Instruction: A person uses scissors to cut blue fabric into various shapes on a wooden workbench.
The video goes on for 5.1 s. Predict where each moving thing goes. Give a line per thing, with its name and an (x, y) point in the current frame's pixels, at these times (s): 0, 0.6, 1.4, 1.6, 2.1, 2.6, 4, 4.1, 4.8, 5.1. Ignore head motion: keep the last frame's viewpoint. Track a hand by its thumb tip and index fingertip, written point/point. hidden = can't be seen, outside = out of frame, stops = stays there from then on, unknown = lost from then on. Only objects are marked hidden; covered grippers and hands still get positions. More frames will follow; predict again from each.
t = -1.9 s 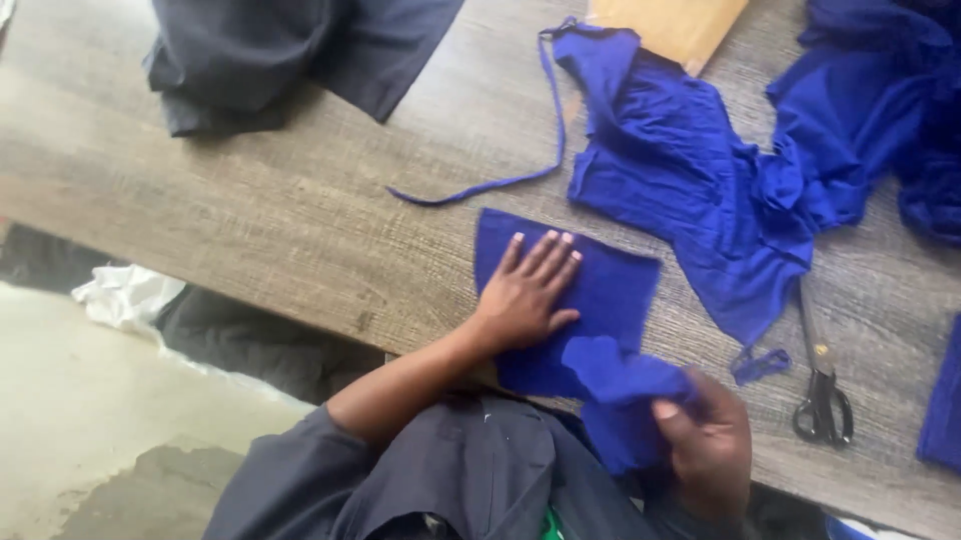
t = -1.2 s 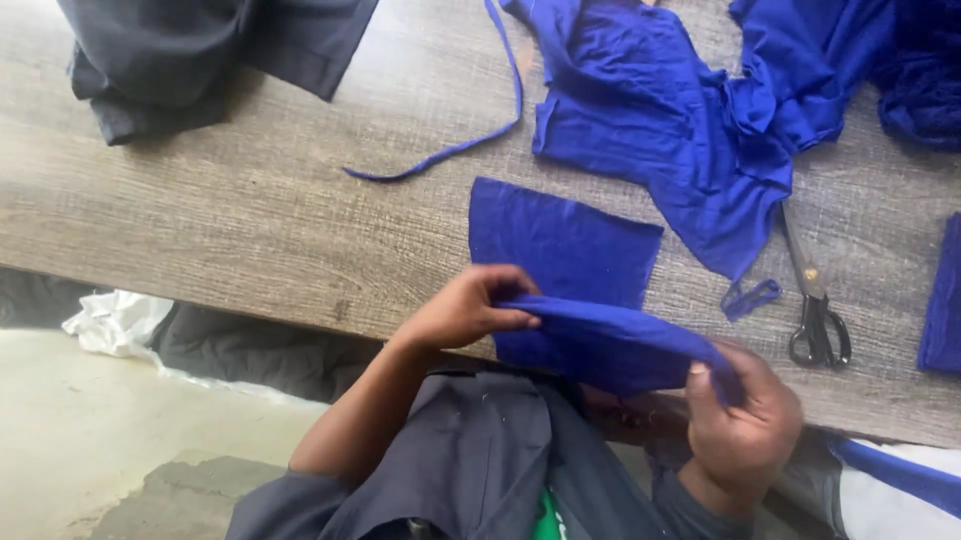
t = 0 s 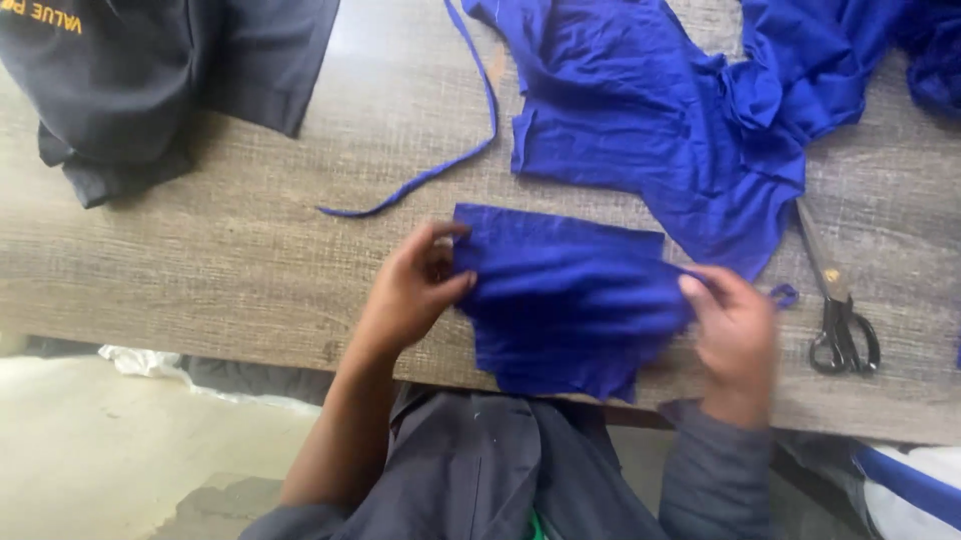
blue trapezoid fabric panel: (571, 300) (562, 285) (542, 227) (542, 234) (558, 225) (569, 214) (572, 328) (571, 329) (544, 345) (487, 342)
left hand: (468, 284)/(462, 230) (478, 246)/(484, 199) (467, 214)/(456, 191) (469, 212)/(456, 182) (476, 201)/(471, 177) (477, 200)/(466, 163) (558, 288)/(562, 223) (558, 289)/(561, 222) (483, 263)/(500, 239) (474, 311)/(450, 310)
right hand: (688, 279)/(684, 267) (662, 245)/(661, 236) (671, 245)/(673, 244) (667, 243)/(671, 238) (670, 244)/(672, 237) (682, 229)/(689, 221) (620, 388)/(641, 393) (622, 387)/(645, 391) (478, 349)/(498, 335) (570, 286)/(571, 284)

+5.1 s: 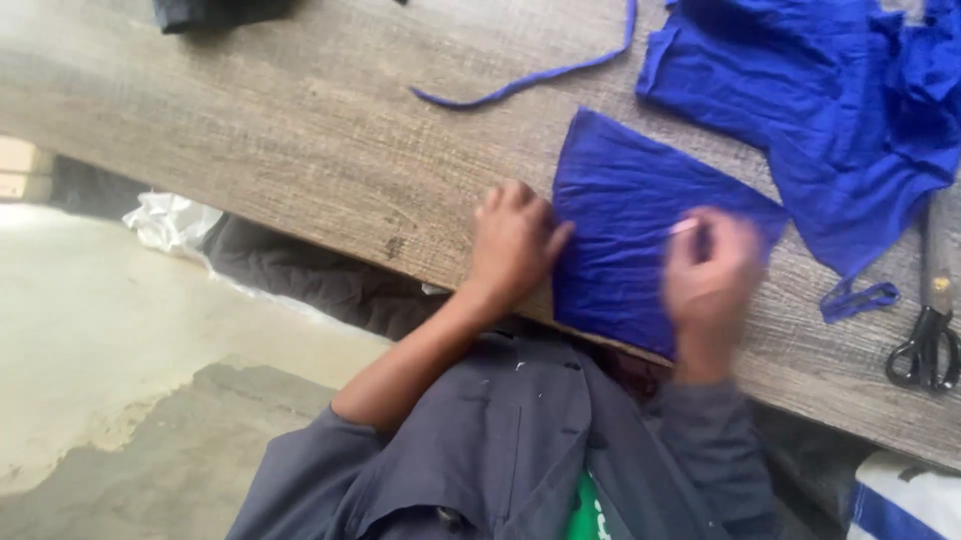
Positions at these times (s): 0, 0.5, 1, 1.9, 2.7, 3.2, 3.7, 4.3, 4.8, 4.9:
left hand: (570, 229)/(543, 223) (584, 238)/(563, 237) (588, 245)/(561, 220) (551, 225)/(552, 203) (629, 279)/(635, 257) (654, 257)/(605, 183) (654, 237)/(637, 170) (650, 229)/(626, 154) (569, 184)/(586, 120) (656, 257)/(679, 206)
right hand: (691, 221)/(691, 219) (670, 219)/(690, 192) (603, 139)/(615, 119) (604, 157)/(612, 116) (654, 255)/(684, 213) (652, 252)/(688, 213) (646, 260)/(687, 219) stops

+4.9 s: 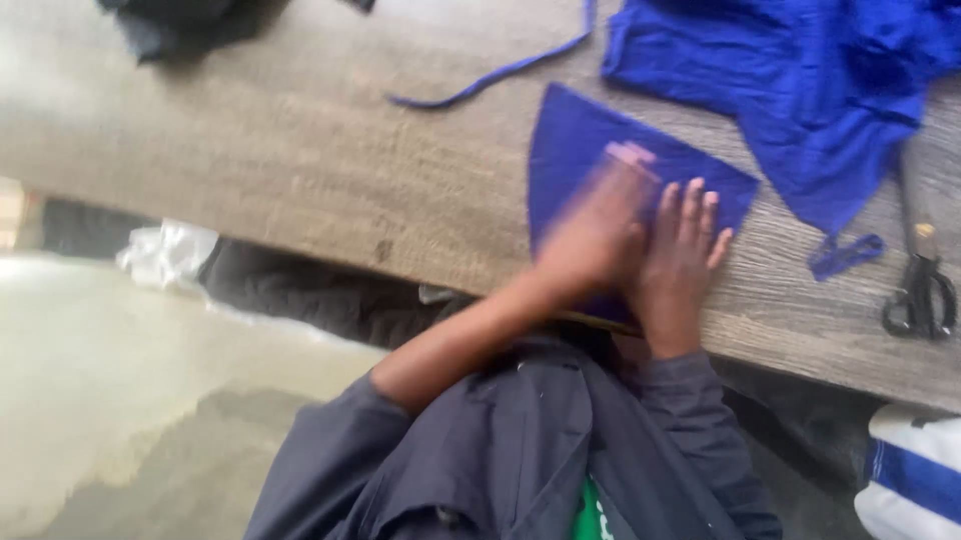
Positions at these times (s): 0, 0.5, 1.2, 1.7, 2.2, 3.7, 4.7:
blue trapezoid fabric panel: (623, 202) (623, 202) (623, 202) (609, 233) (627, 162) (614, 189) (580, 196)
left hand: (641, 227)/(656, 173) (622, 273)/(568, 200) (613, 186)/(606, 121) (537, 158)/(535, 135) (492, 199)/(515, 206) (600, 122)/(637, 93) (607, 221)/(582, 154)
right hand: (635, 229)/(671, 188) (651, 234)/(687, 193) (630, 211)/(673, 168) (681, 193)/(699, 171) (689, 289)/(664, 254) (520, 312)/(503, 275) (916, 323)/(951, 286)

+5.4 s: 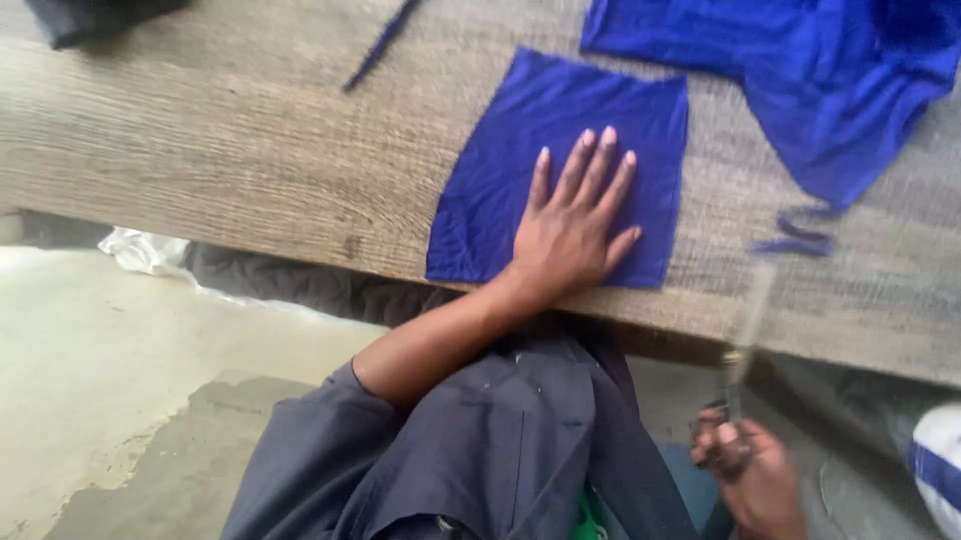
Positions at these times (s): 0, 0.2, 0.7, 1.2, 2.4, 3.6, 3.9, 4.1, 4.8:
black-handled scissors: (737, 360) (662, 408) (657, 353) (652, 351) (649, 315) (654, 283) (653, 270) (653, 269) (655, 248)
left hand: (639, 232)/(633, 156) (647, 225)/(635, 152) (643, 228)/(631, 155) (637, 227)/(627, 157) (632, 226)/(620, 157) (627, 247)/(619, 178) (626, 252)/(617, 183) stops
right hand: (722, 428)/(706, 418) (664, 473)/(647, 453) (637, 400)/(635, 422) (621, 396)/(627, 422) (613, 354)/(625, 385) (631, 329)/(627, 347) (622, 307)/(622, 336) (622, 310)/(622, 342) (621, 291)/(626, 319)

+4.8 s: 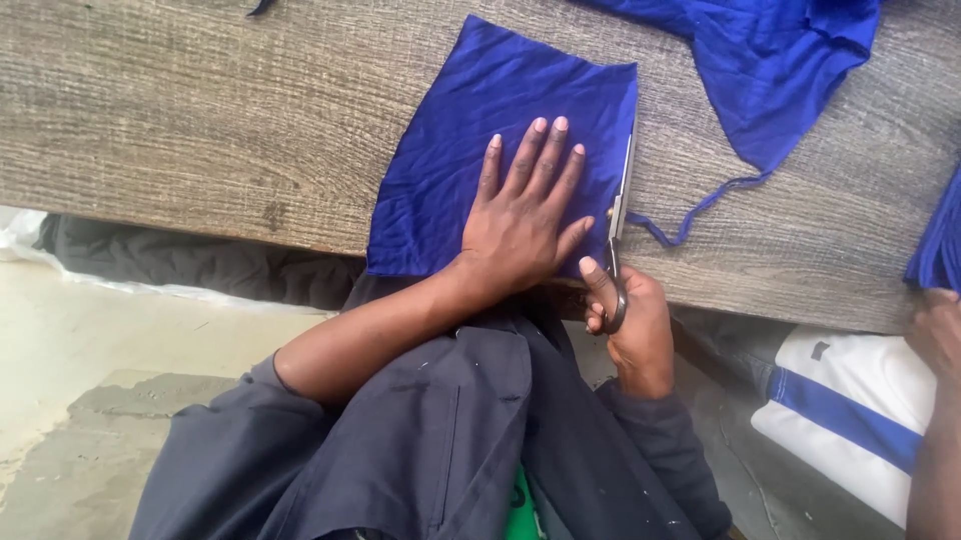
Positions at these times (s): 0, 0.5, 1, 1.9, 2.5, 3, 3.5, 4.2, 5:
black-handled scissors: (617, 216) (621, 194) (677, 207) (674, 286) (775, 303) (790, 278) (766, 250) (837, 212) (840, 208)
large irregular blue fabric remnant: (758, 48) (758, 48) (758, 48) (758, 48) (758, 48) (878, 15) outside stops
thin blue fabric strip: hidden hidden (645, 205) (734, 226) (786, 258) (773, 287) (761, 313) (723, 274) (772, 281)
left hand: (593, 221)/(581, 150) (595, 221)/(578, 151) (580, 214)/(571, 136) (644, 223)/(663, 146) (800, 327)/(800, 325) (828, 400)/(822, 394) (847, 319)/(876, 329) (836, 262)/(849, 252) outside
right hand: (587, 261)/(590, 290) (598, 236)/(596, 264) (663, 244)/(647, 269) (686, 338)/(686, 349) (812, 352)/(806, 382) (837, 333)/(846, 364) (816, 324)/(826, 311) (916, 293)/(922, 275) (937, 298)/(920, 279)

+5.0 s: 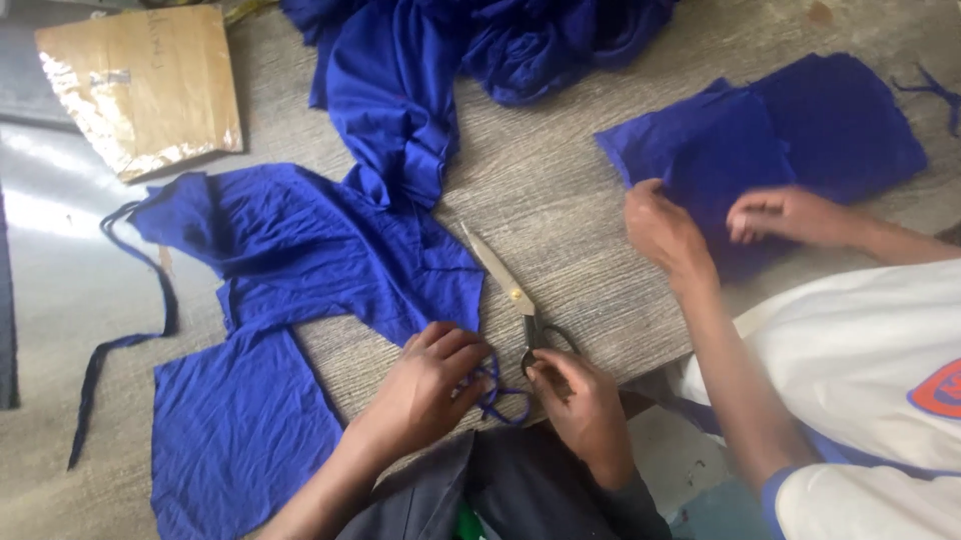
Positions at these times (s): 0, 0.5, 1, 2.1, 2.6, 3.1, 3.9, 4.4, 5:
large irregular blue fabric remnant: (315, 252) (315, 252) (315, 252) (315, 252) (315, 252) (315, 252) (315, 252) (298, 243) (393, 357)
thin blue fabric strip: (495, 396) (476, 387) (476, 387) (476, 387) (476, 387) (476, 387) (476, 387) (436, 377) hidden
right hand: (529, 373)/(535, 352) (509, 379)/(514, 354) (527, 353)/(524, 351) (523, 351)/(521, 351) (512, 370)/(511, 369) (583, 228)/(584, 231) (616, 171)/(619, 170) (552, 306)/(555, 307) (504, 377)/(525, 356)

